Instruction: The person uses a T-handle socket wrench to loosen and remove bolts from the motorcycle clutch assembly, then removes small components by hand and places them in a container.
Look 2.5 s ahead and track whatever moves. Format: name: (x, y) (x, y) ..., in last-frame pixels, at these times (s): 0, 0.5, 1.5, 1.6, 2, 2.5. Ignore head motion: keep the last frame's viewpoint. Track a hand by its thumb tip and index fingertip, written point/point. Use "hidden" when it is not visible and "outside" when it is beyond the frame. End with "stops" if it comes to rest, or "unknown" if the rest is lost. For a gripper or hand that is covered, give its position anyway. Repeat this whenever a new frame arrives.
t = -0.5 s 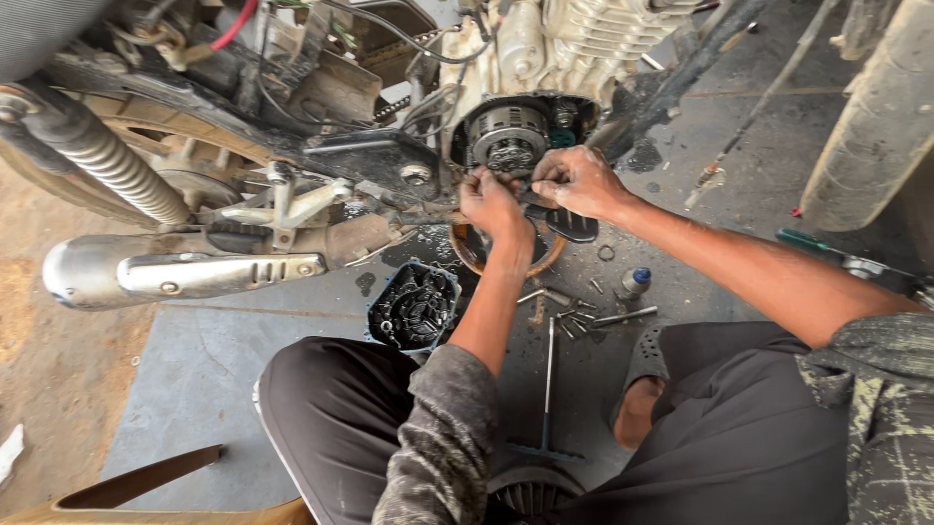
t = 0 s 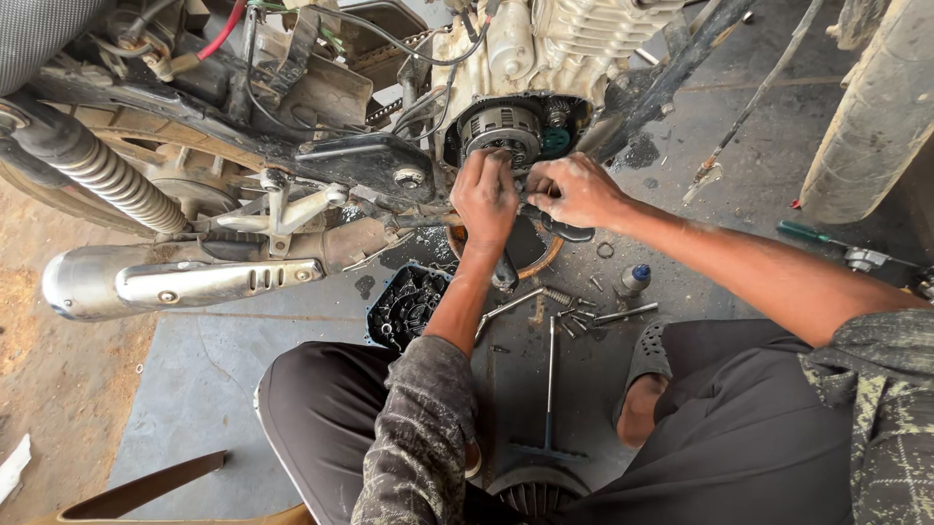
small metal clutch bolt: (524, 195) (527, 202) (523, 159) (524, 161) (526, 157) (528, 152)
left hand: (503, 161)/(506, 154) (510, 157)/(513, 147) (491, 163)/(479, 158) (493, 163)/(482, 157) (496, 163)/(484, 152) (490, 158)/(484, 148)
right hand: (534, 201)/(536, 192) (538, 211)/(537, 193) (525, 157)/(524, 170) (525, 157)/(523, 168) (535, 165)/(540, 166) (532, 159)/(533, 163)

